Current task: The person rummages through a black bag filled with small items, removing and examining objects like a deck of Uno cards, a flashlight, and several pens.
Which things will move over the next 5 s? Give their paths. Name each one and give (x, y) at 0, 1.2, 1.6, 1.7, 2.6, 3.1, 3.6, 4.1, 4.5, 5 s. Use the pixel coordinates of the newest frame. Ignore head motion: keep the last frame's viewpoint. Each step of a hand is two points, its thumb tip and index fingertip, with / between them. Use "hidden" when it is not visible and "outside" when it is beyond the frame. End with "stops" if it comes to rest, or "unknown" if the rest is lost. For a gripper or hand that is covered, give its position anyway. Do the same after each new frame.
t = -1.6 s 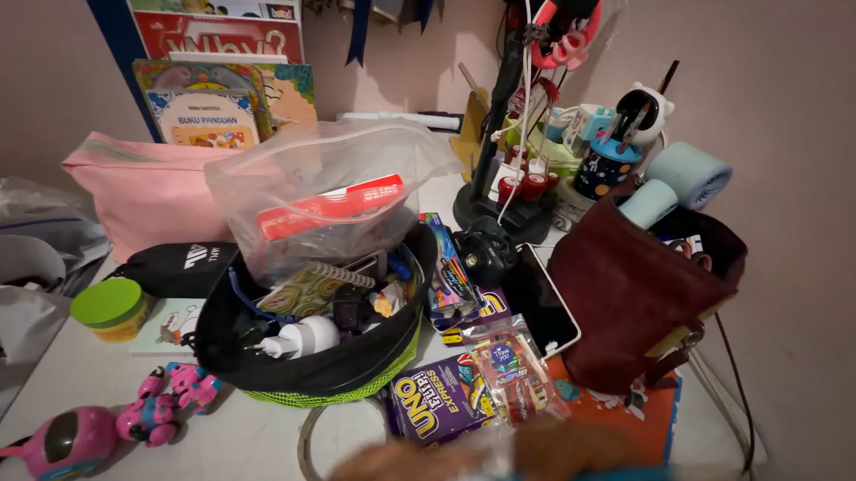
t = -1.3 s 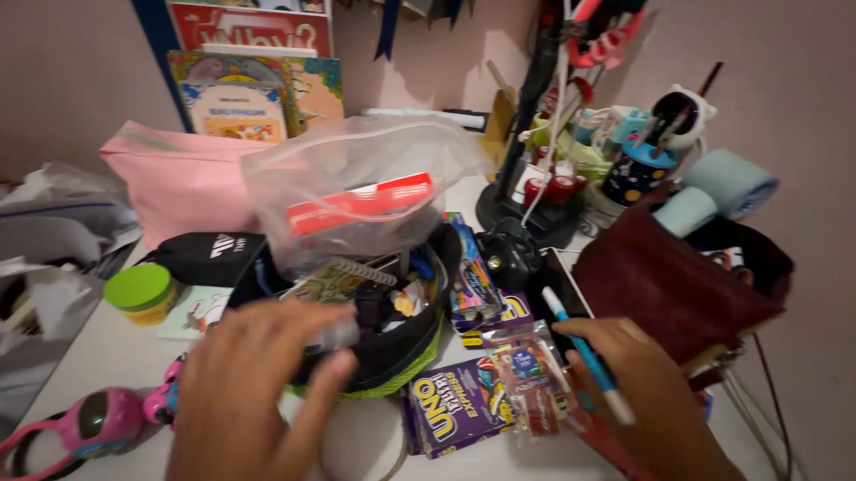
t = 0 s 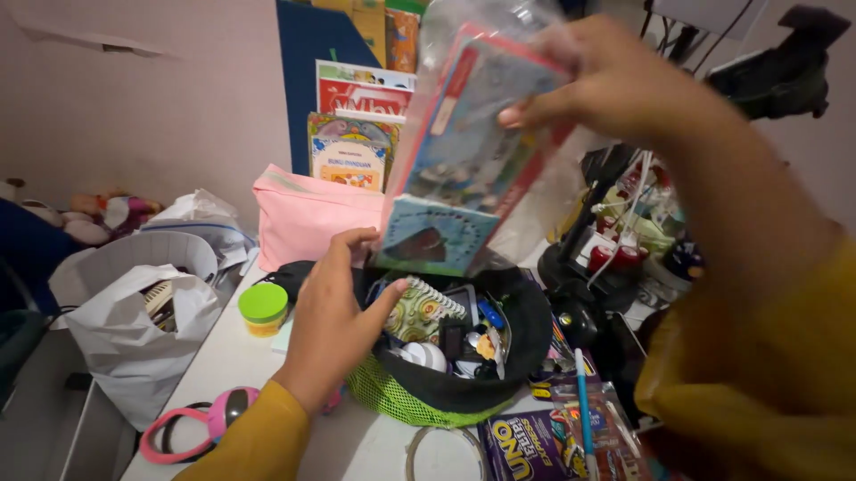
clear plastic bag with watercolor set: (475, 147) (500, 208) (502, 224) (501, 226) (543, 313) (570, 198) (481, 215) (476, 223) (488, 227) (488, 227)
blue plastic ripcord: hidden hidden hidden hidden hidden hidden (383, 295) (405, 284) (410, 240) (513, 152)
left hand: (400, 283)/(368, 234) (387, 299)/(360, 246) (394, 303)/(380, 258) (410, 315)/(383, 257) (400, 354)/(369, 328) (382, 310)/(354, 262) (362, 271)/(356, 267) (367, 245)/(363, 249) (383, 208)/(382, 213) (401, 243)/(382, 191)
right hand: (511, 129)/(508, 93) (606, 179)/(601, 139) (608, 170)/(604, 131) (610, 174)/(605, 137) (679, 321)/(639, 240) (620, 229)/(638, 194) (499, 229)/(497, 212) (474, 232)/(473, 210) (459, 302)/(444, 284) (511, 229)/(507, 251)

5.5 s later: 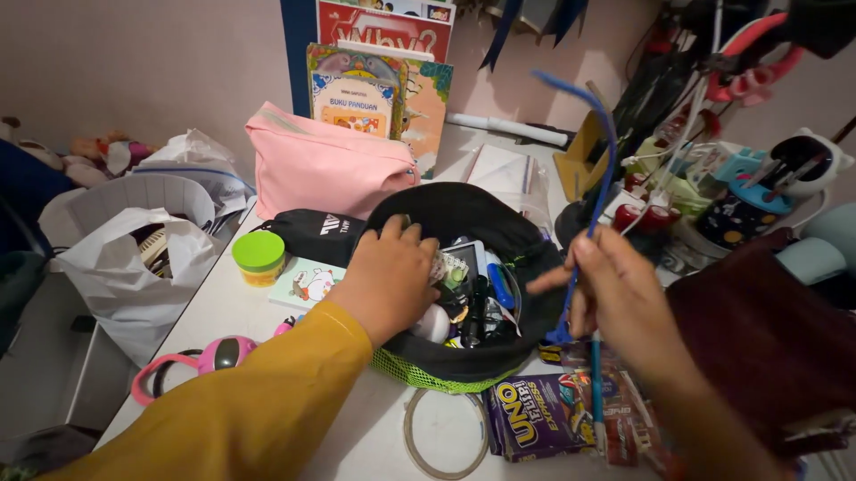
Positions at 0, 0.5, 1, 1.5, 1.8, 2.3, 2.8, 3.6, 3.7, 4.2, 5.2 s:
black bag with green mesh: (461, 287) (469, 289) (472, 293) (479, 294) (481, 290) (479, 282) (478, 272) (477, 274) (479, 272) (488, 276) (496, 291)
blue plastic ripcord: (611, 163) (595, 216) (595, 215) (613, 218) (618, 221) (618, 221) (607, 218) (605, 224) (604, 222) (608, 216) (620, 209)
small green spiral notebook: (444, 271) (453, 283) (441, 253) (450, 232) (450, 232) (456, 244) (461, 287) (451, 303) stops
white round plug-in night light: (431, 325) (431, 325) (433, 302) (434, 302) (421, 227) (435, 342) stops
gold and white smartphone: (464, 261) (464, 261) (464, 261) (464, 261) (464, 261) (464, 261) (464, 261) (486, 263) (484, 266) (473, 240) (545, 242)
left hand: (436, 294)/(433, 239) (440, 361)/(441, 304) (412, 299)/(399, 267) (429, 317)/(416, 285) (424, 249)/(396, 217) (458, 273)/(438, 240) (446, 296)/(438, 291) (454, 290)/(453, 272) (453, 291)/(449, 275) (432, 238)/(428, 236) (446, 272)/(462, 245)
right hand: (587, 238)/(573, 262) (593, 290)/(576, 307) (605, 307)/(590, 314) (620, 313)/(606, 319) (624, 313)/(609, 317) (623, 312)/(605, 316) (614, 307)/(599, 314) (613, 305)/(594, 313) (611, 305)/(592, 311) (609, 298)/(592, 307) (617, 282)/(597, 289)

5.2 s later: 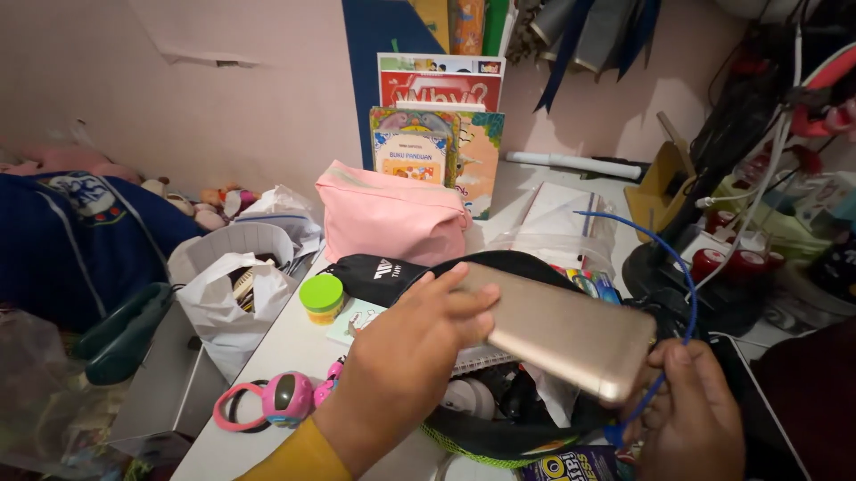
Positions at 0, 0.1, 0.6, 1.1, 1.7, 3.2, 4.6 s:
black bag with green mesh: (515, 367) (515, 367) (515, 367) (507, 354) (489, 335) (483, 375) (483, 375)
blue plastic ripcord: (682, 267) (681, 266) (681, 264) (665, 234) (685, 268) (693, 285) hidden
gold and white smartphone: (555, 330) (542, 356) (529, 374) (194, 203) (259, 243) hidden hidden
deck of Uno cards: (453, 299) (453, 299) (453, 299) (453, 299) (453, 299) (488, 290) (555, 342)
left hand: (465, 342)/(479, 317) (459, 365)/(471, 344) (442, 389)/(455, 386) (165, 212)/(166, 194) (229, 220)/(235, 207) (497, 288)/(506, 289) (529, 349)/(537, 305)
right hand: (681, 352)/(657, 359) (680, 351)/(659, 359) (683, 352)/(662, 359) (683, 337)/(661, 347) (691, 363)/(669, 370) (681, 363)/(655, 372) (603, 359)/(584, 332)

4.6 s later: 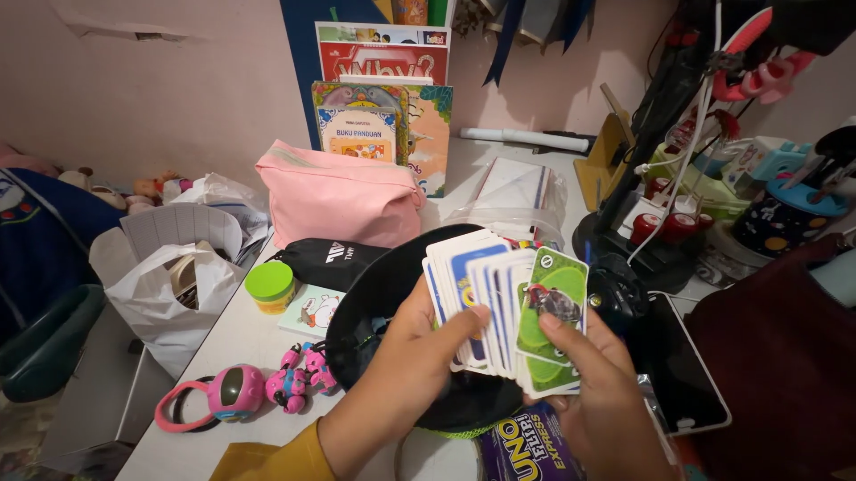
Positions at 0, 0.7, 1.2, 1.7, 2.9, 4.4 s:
blue plastic ripcord: hidden (680, 254) (718, 253) (666, 230) (681, 293) (657, 280)
deck of Uno cards: (506, 307) (518, 292) (523, 293) (531, 304) (349, 284) hidden
left hand: (479, 314)/(486, 272) (471, 303)/(470, 258) (470, 308)/(469, 259) (524, 330)/(490, 265) (369, 279)/(394, 254) (300, 194)/(292, 172)
right hand: (550, 319)/(533, 295) (590, 308)/(581, 278) (601, 308)/(597, 277) (533, 337)/(551, 301) (642, 314)/(622, 318) (553, 349)/(597, 330)

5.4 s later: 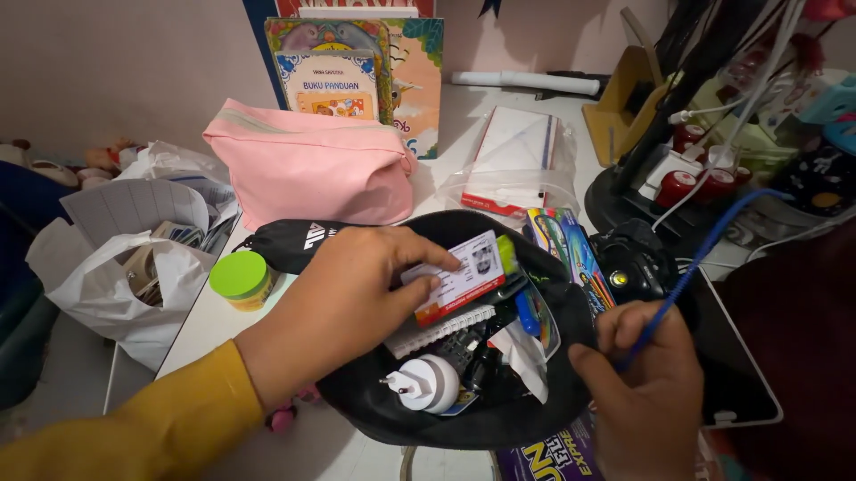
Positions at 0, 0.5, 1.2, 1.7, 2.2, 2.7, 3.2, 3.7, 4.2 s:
blue plastic ripcord: (695, 265) (687, 260) (721, 272) (769, 296) (624, 263) (687, 217) (704, 202) (661, 215) (624, 254)
white and red ID card: (455, 277) (477, 297) (405, 367) (337, 468) (325, 479) outside stops
neon yellow-green paper strip: (506, 254) (539, 257) (563, 319) (593, 331) (467, 417) (87, 179) (114, 288) stops
purple trinket in clear wrapper: (467, 260) (467, 260) (467, 260) (467, 260) (467, 260) (467, 260) (467, 260) (457, 261) (445, 263)
left hand: (436, 285)/(452, 264) (442, 310)/(461, 284) (355, 389)/(374, 358) outside/(322, 454) outside/(402, 413) (76, 193)/(64, 171) (297, 222)/(303, 193) (469, 293)/(483, 267) (451, 292)/(465, 263)
right hand: (573, 356)/(621, 334) (584, 338)/(602, 316) (618, 332)/(627, 326) (659, 336)/(666, 335) (543, 416)/(546, 398) (646, 325)/(606, 313) (676, 347)/(635, 309) (689, 322)/(646, 303) (549, 344)/(602, 330)

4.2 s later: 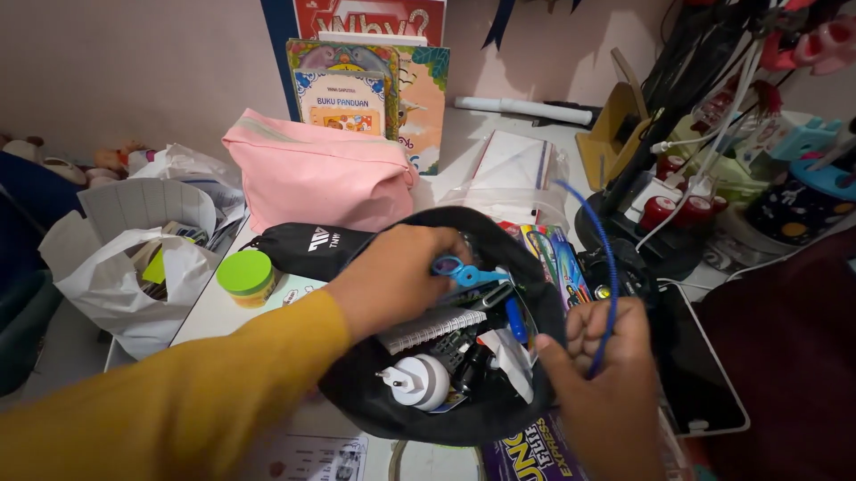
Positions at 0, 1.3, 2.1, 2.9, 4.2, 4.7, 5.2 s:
black bag with green mesh: (448, 327) (442, 332) (442, 332) (441, 328) (400, 340) (400, 340) (439, 339)
blue plastic ripcord: (609, 261) (746, 289) (660, 268) (653, 263) (430, 240) (517, 198) (611, 230)
small blue scissors: (468, 274) (566, 345) (641, 368) hidden (599, 345) hidden hidden
purple trinket in clear wrapper: (445, 265) (496, 317) hidden hidden hidden hidden hidden
torn red and white paper scrap: (510, 361) (510, 361) (510, 361) (502, 293) (137, 247) stops
left hand: (450, 291)/(464, 265) (512, 365)/(508, 312) (617, 435)/(616, 396) (468, 279)/(459, 287) (412, 291)/(431, 267) (456, 272)/(459, 242) (389, 458)/(344, 401)
right hand: (539, 342)/(587, 329) (643, 314)/(646, 307) (678, 339)/(694, 333) (571, 354)/(609, 338) (483, 343)/(473, 324) (582, 295)/(570, 301) (551, 331)/(588, 304)

